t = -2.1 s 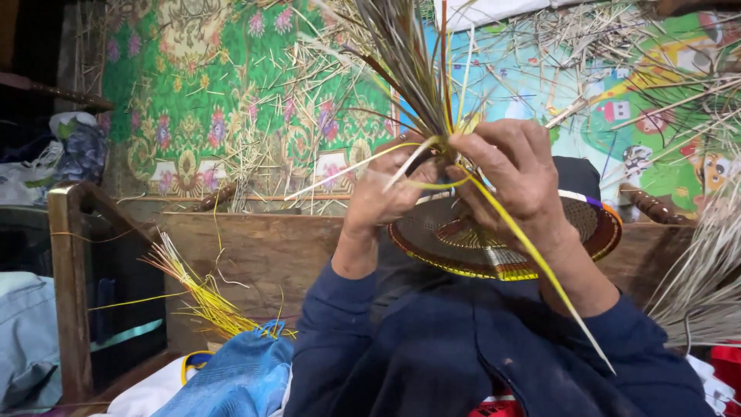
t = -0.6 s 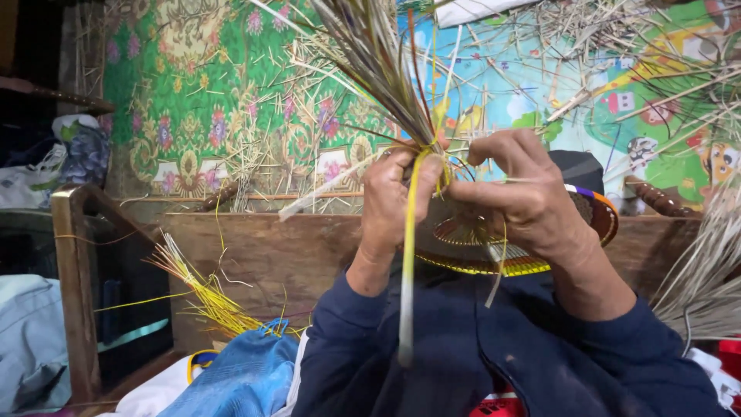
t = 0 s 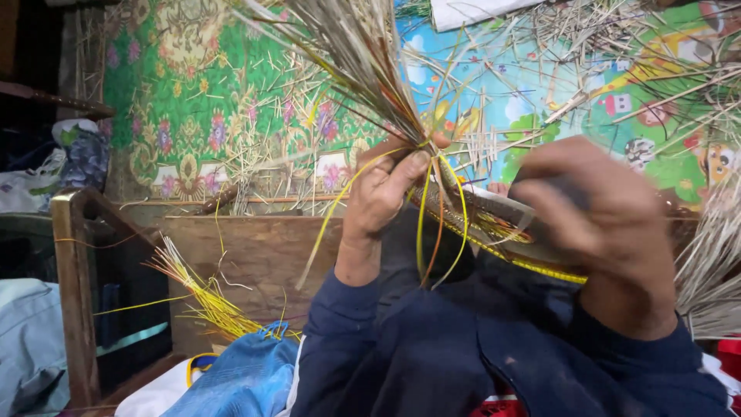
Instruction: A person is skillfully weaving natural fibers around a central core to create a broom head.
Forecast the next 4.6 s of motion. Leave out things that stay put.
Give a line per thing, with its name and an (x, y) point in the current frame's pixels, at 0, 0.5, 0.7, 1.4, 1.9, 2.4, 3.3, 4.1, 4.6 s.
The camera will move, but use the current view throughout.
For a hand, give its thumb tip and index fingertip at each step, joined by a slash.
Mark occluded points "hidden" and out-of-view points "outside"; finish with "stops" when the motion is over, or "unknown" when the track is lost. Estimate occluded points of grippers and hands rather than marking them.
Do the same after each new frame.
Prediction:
woven fiber broom head with colorful round top and loose strands: (435, 158) (435, 159) (431, 160) (416, 163) (406, 171) (400, 174) (390, 159) (405, 162) (413, 165)
left hand: (424, 154)/(441, 143) (425, 159)/(444, 148) (422, 162)/(437, 146) (419, 160)/(418, 182) (403, 177)/(403, 191) (395, 174)/(400, 183) (386, 170)/(383, 174) (396, 164)/(399, 156) (412, 172)/(419, 162)
right hand: (531, 180)/(536, 164) (480, 186)/(482, 166) (444, 177)/(439, 164) (417, 168)/(415, 169) (426, 168)/(422, 168) (403, 187)/(398, 177) (428, 189)/(407, 155) (418, 189)/(411, 155) (425, 195)/(427, 173)

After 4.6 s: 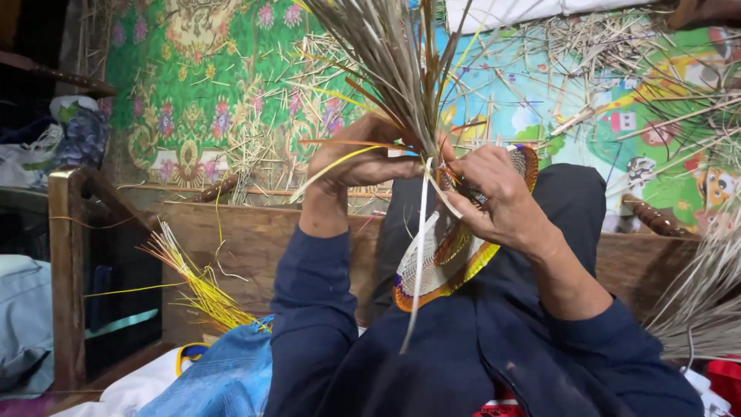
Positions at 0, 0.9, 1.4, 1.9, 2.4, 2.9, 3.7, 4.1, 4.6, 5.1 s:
woven fiber broom head with colorful round top and loose strands: (435, 163) (446, 148) (451, 149) (449, 146) (443, 148) (461, 156) (459, 155) (461, 141) (473, 159) (465, 161)
left hand: (437, 169)/(443, 160) (449, 139)/(454, 134) (453, 141)/(456, 145) (453, 143)/(446, 156) (458, 139)/(448, 150) (452, 150)/(467, 143) (464, 143)/(460, 156) (453, 135)/(466, 122) (466, 155)/(476, 131) (458, 155)/(467, 138)
right hand: (444, 194)/(446, 173) (448, 149)/(448, 133) (449, 154)/(447, 155) (445, 136)/(458, 118) (447, 184)/(441, 186) (465, 166)/(471, 155) (454, 183)/(453, 184) (521, 207)/(520, 169) (514, 170)/(507, 139) (480, 167)/(484, 151)

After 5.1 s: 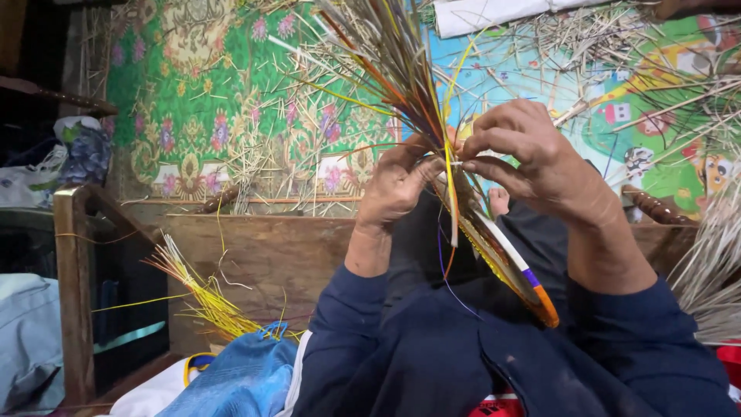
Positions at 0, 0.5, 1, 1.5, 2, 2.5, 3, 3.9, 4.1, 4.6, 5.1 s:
woven fiber broom head with colorful round top and loose strands: (449, 163) (450, 162) (444, 154) (440, 163) (437, 170) (431, 165) (430, 163) (423, 168) (423, 172) (426, 172) (427, 152)
left hand: (443, 157)/(451, 141) (445, 165)/(455, 151) (446, 156)/(450, 157) (437, 154)/(440, 161) (428, 156)/(418, 190) (426, 157)/(420, 183) (425, 167)/(426, 182) (423, 165)/(423, 184) (419, 168)/(420, 185) (423, 170)/(431, 164) (423, 145)/(428, 140)
right hand: (464, 168)/(466, 153) (463, 159)/(470, 136) (444, 148)/(449, 146) (445, 182)/(444, 183) (438, 186)/(448, 170) (436, 181)/(440, 165) (436, 159)/(432, 166) (426, 163)/(422, 155) (422, 177)/(423, 172) (435, 172)/(435, 167) (453, 167)/(425, 163)

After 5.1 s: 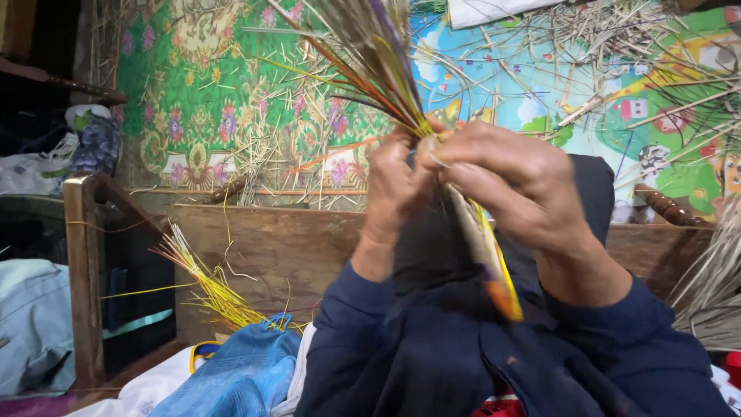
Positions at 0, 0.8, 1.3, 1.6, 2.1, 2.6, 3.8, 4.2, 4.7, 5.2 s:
woven fiber broom head with colorful round top and loose strands: (432, 147) (469, 151) (473, 149) (473, 147) (469, 147) (470, 145) (466, 139) (467, 138) (469, 145) (468, 160)
left hand: (428, 140)/(433, 134) (460, 143)/(477, 131) (468, 148)/(480, 123) (461, 143)/(472, 126) (464, 139)/(465, 146) (460, 152)/(458, 144) (462, 129)/(470, 102) (463, 135)/(474, 121) (463, 143)/(474, 124) (459, 164)/(466, 149)
right hand: (458, 164)/(429, 159) (494, 136)/(487, 131) (497, 116)/(502, 107) (467, 146)/(475, 128) (483, 165)/(479, 153) (480, 131)/(476, 129) (542, 225)/(527, 190) (538, 161)/(525, 136) (492, 144)/(493, 126) (478, 137)/(484, 134)

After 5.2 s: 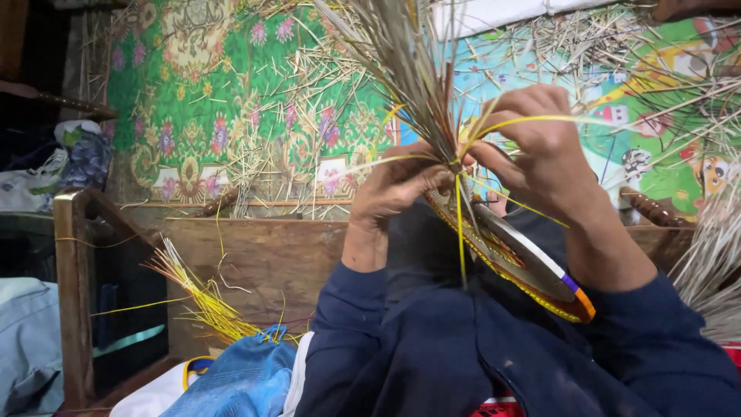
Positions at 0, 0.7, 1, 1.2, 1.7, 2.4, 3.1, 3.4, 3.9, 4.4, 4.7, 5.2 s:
woven fiber broom head with colorful round top and loose strands: (456, 168) (445, 155) (438, 160) (430, 161) (427, 167) (425, 167) (410, 148) (445, 155) (446, 164) (446, 154) (438, 149) (439, 153)
left hand: (448, 172)/(455, 158) (441, 161)/(444, 154) (433, 165)/(426, 186) (423, 162)/(438, 148) (423, 169)/(431, 168) (419, 172)/(417, 194) (399, 140)/(405, 123) (440, 157)/(446, 128) (442, 168)/(453, 148) (438, 155)/(446, 142) (435, 156)/(443, 148) (436, 155)/(442, 149)
right hand: (465, 146)/(471, 143) (449, 151)/(451, 149) (436, 164)/(441, 161) (439, 210)/(432, 205) (440, 182)/(430, 171) (425, 167)/(424, 162) (464, 166)/(459, 154) (466, 139)/(459, 122) (448, 131)/(462, 120) (449, 153)/(440, 153) (436, 145)/(448, 129) (439, 145)/(448, 145)

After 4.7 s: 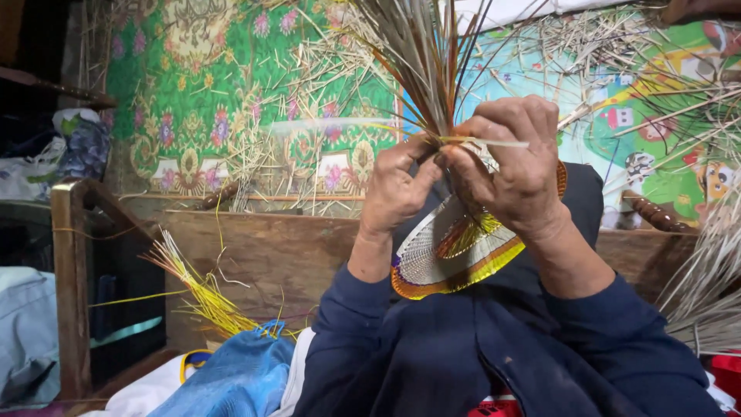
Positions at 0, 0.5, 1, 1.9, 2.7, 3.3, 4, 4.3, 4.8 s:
woven fiber broom head with colorful round top and loose strands: (446, 151) (446, 155) (447, 153) (443, 153) (474, 160) (479, 160) (474, 189) (466, 189) (474, 172)
left hand: (443, 157)/(450, 150) (443, 157)/(449, 150) (451, 154)/(449, 163) (444, 145)/(442, 155) (485, 153)/(485, 141) (523, 159)/(497, 147) (470, 210)/(469, 179) (459, 188)/(469, 170) (471, 173)/(475, 155)
right hand: (445, 147)/(457, 131) (448, 147)/(457, 147) (457, 146)/(450, 139) (454, 167)/(441, 159) (501, 187)/(504, 181) (525, 169)/(519, 161) (488, 186)/(486, 176) (496, 182)/(493, 157) (494, 143)/(496, 127)

